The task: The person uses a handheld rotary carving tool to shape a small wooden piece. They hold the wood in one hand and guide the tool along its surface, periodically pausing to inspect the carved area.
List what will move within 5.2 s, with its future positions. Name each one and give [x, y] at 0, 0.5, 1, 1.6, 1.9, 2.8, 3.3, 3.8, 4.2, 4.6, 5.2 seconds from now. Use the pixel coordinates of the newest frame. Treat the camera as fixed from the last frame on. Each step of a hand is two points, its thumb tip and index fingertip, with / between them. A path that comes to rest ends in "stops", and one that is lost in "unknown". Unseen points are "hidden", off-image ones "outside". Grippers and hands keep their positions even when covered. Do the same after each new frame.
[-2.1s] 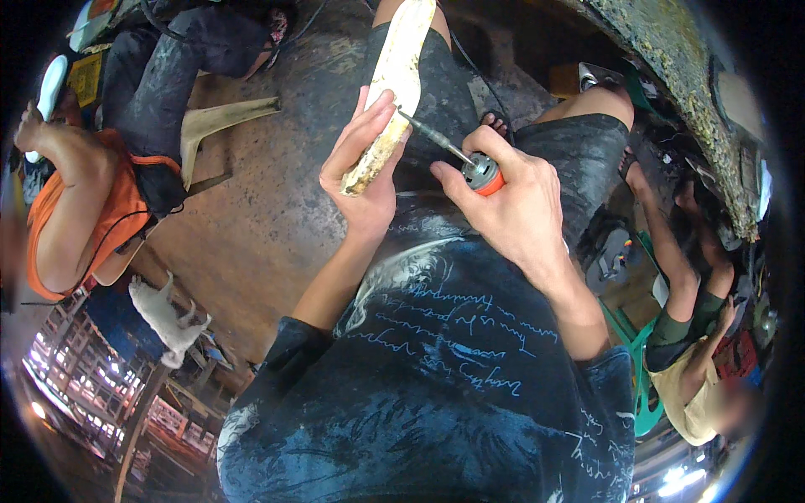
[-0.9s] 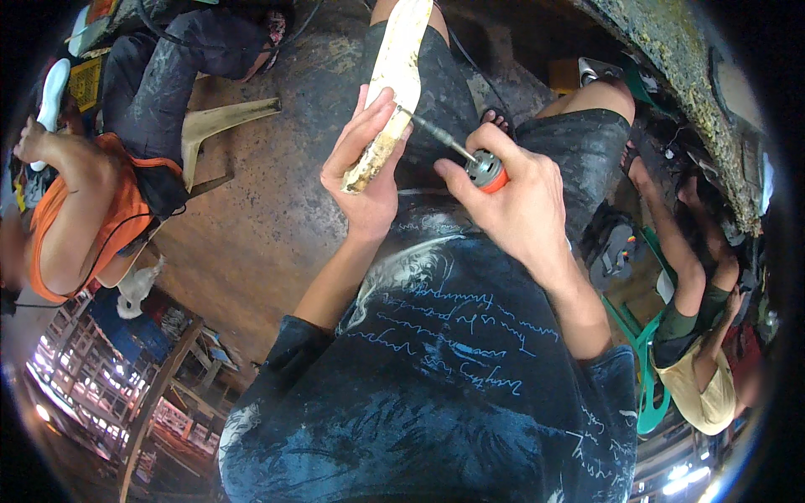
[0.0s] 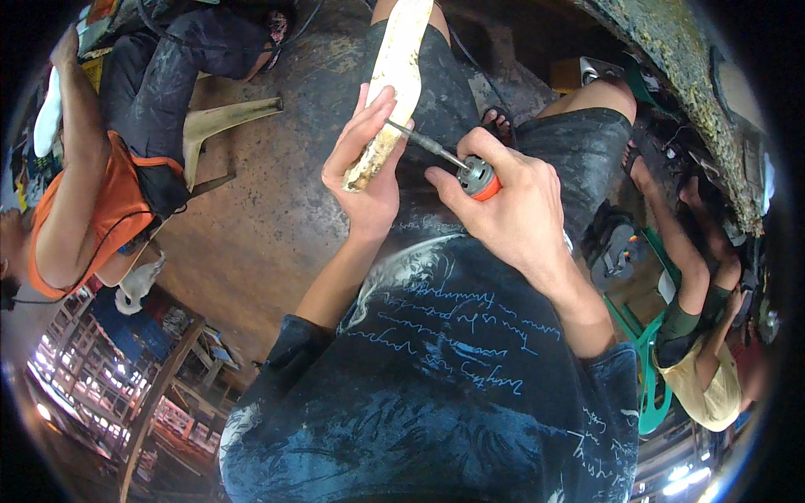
cream rubber shoe sole: [398, 83] [399, 83] [389, 78] [388, 79] [389, 80] [378, 80] [380, 79] [386, 82] [391, 82] [396, 83] [399, 81]
orange rotary tool: [477, 177] [477, 171] [524, 63] [528, 61] [526, 65] [535, 94] [492, 160] [482, 159] [474, 176] [473, 179] [479, 142]
left hand: [405, 131]/[395, 102] [406, 130]/[394, 100] [396, 125]/[380, 96] [395, 128]/[379, 102] [397, 127]/[380, 100] [385, 132]/[364, 106] [382, 138]/[362, 107] [394, 140]/[376, 110] [395, 142]/[378, 109] [400, 143]/[385, 112] [407, 141]/[390, 111]
right hand: [437, 178]/[469, 162] [437, 169]/[469, 156] [513, 3]/[517, 28] [520, 5]/[523, 27] [519, 9]/[521, 29] [516, 43]/[523, 58] [454, 163]/[450, 102] [441, 158]/[444, 111] [435, 175]/[440, 132] [435, 176]/[439, 134] [436, 143]/[445, 109]

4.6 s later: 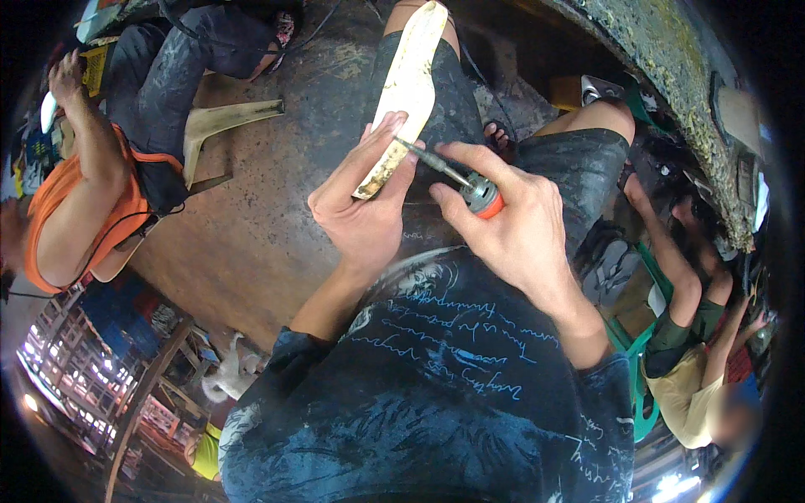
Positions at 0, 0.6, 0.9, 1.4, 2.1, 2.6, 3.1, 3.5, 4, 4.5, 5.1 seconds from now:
orange rotary tool: [479, 195] [486, 160] [485, 159] [481, 164] [465, 191] [469, 185] [451, 213] [464, 199] [459, 208] [476, 182] [479, 179]
right hand: [443, 191]/[449, 150] [446, 158]/[455, 126] [444, 157]/[453, 125] [443, 164]/[451, 131] [432, 188]/[441, 153] [439, 185]/[446, 149] [420, 204]/[428, 168] [436, 197]/[443, 145] [434, 206]/[440, 145] [445, 187]/[448, 136] [447, 185]/[451, 134]

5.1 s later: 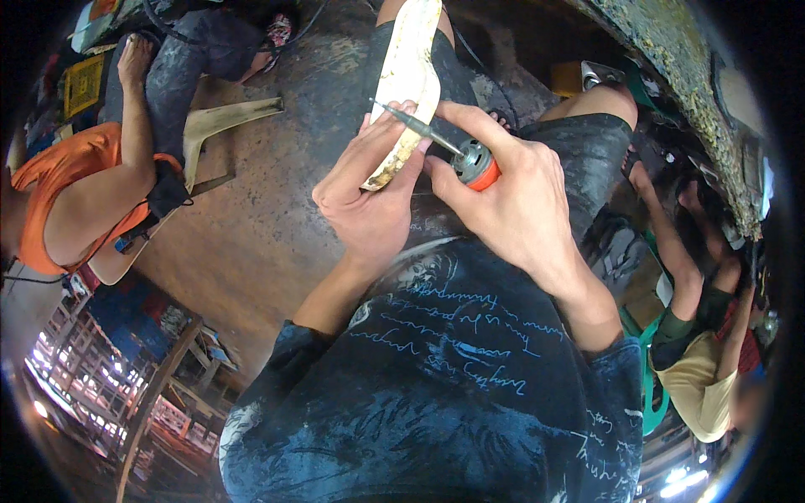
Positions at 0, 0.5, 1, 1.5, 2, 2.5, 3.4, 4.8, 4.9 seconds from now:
orange rotary tool: [475, 165] [473, 167] [483, 143] [473, 162] [475, 161] [482, 158] [480, 161] [473, 147] [477, 143]
left hand: [419, 148]/[405, 118] [417, 147]/[407, 118] [418, 145]/[403, 115] [416, 145]/[404, 115] [420, 146]/[405, 116] [416, 144]/[403, 115] [419, 144]/[407, 117] [409, 137]/[392, 113] [407, 137]/[390, 113]
right hand: [443, 172]/[445, 120] [443, 173]/[447, 120] [444, 145]/[447, 99] [440, 168]/[442, 118] [441, 169]/[446, 118] [444, 167]/[450, 116] [443, 167]/[449, 113] [438, 153]/[443, 103] [442, 151]/[447, 101]

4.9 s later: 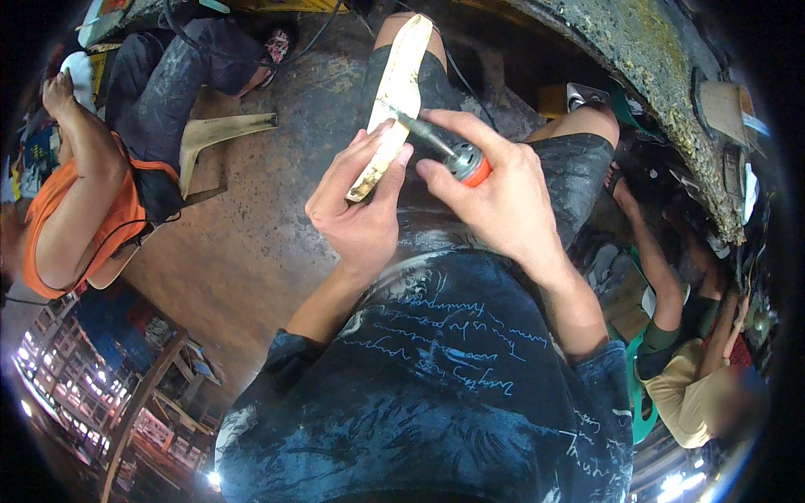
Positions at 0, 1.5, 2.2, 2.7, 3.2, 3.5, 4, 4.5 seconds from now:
cream rubber shoe sole: [396, 106] [394, 106] [397, 105] [397, 101] [429, 68] [435, 63] [446, 63] [447, 57]
orange rotary tool: [465, 162] [458, 169] [440, 201] [469, 189] [508, 158] [515, 156] [514, 165] [533, 151]
left hand: [400, 156]/[386, 133] [397, 158]/[383, 139] [403, 156]/[389, 130] [406, 148]/[392, 124] [444, 117]/[444, 81] [458, 113]/[458, 81] [471, 104]/[473, 69] [475, 109]/[471, 74]
right hand: [432, 169]/[439, 123] [428, 172]/[429, 130] [415, 205]/[418, 151] [423, 203]/[429, 128] [440, 163]/[472, 86] [446, 158]/[482, 90] [442, 170]/[497, 89] [463, 156]/[493, 70]

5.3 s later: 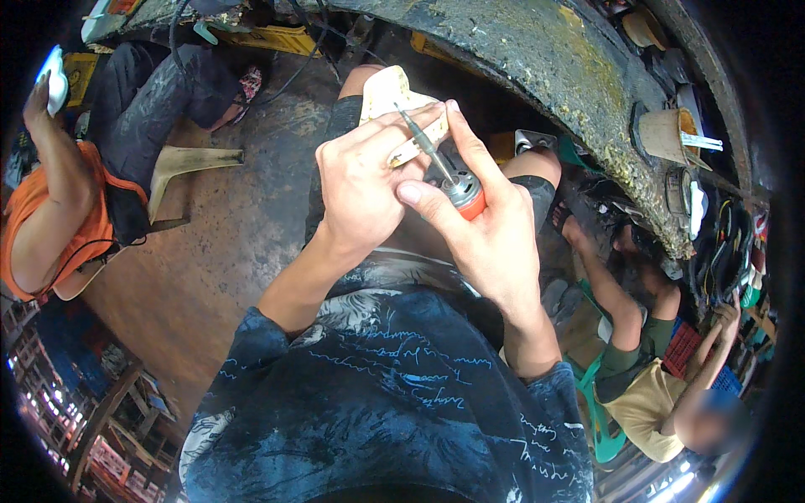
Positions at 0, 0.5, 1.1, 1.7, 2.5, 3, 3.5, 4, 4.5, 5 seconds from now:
cream rubber shoe sole: [407, 108] [400, 111] [418, 114] [419, 113] [421, 113] [422, 116] [419, 129] stops
orange rotary tool: [464, 195] [480, 203] [492, 202] [491, 202] [496, 200] [499, 196] [508, 193] [508, 186] stops
left hand: [421, 146]/[442, 106] [413, 159]/[434, 120] [437, 159]/[460, 127] [435, 157]/[463, 123] [439, 158]/[467, 124] [453, 148]/[468, 115] [449, 136]/[458, 112] [454, 136]/[473, 106] [454, 132]/[482, 98] [457, 125]/[482, 90]
right hand: [402, 192]/[454, 111] [411, 204]/[452, 114] [435, 200]/[462, 133] [435, 200]/[463, 135] [438, 202]/[466, 139] [445, 195]/[469, 131] [451, 186]/[479, 119] [452, 174]/[486, 114] stops

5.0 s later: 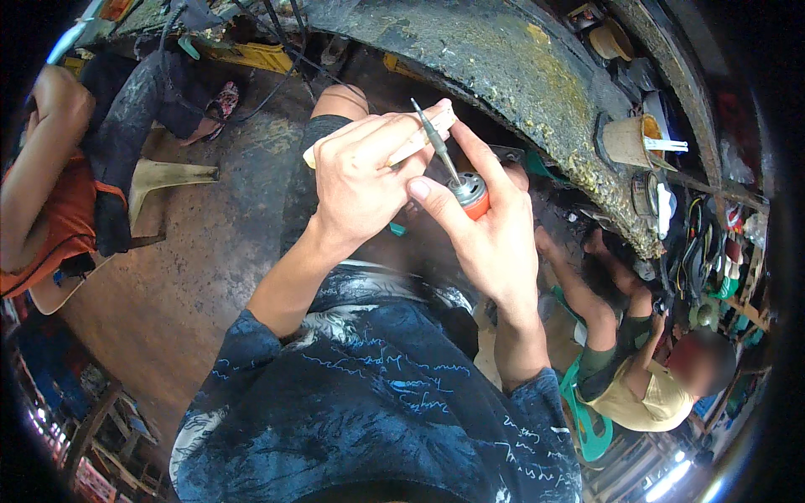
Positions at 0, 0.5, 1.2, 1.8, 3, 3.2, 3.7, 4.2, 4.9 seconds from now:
cream rubber shoe sole: [390, 145] [399, 147] [398, 140] [392, 133] [376, 161] [374, 161] [313, 126] [305, 121] [390, 3]
orange rotary tool: [469, 195] [487, 188] [479, 185] [486, 216] [472, 159] [462, 167] [480, 204] [409, 2] outside
left hand: [425, 143]/[448, 110] [434, 156]/[452, 127] [430, 146]/[456, 114] [417, 142]/[420, 101] [398, 160]/[399, 131] [400, 159]/[398, 131] [295, 100]/[310, 79] [255, 93]/[283, 64] outside
right hand: [415, 189]/[452, 130] [433, 180]/[457, 137] [424, 186]/[457, 128] [468, 149]/[479, 108] [425, 155]/[464, 112] [419, 168]/[454, 120] [472, 229]/[499, 110] [388, 19]/outside [440, 155]/[444, 42]

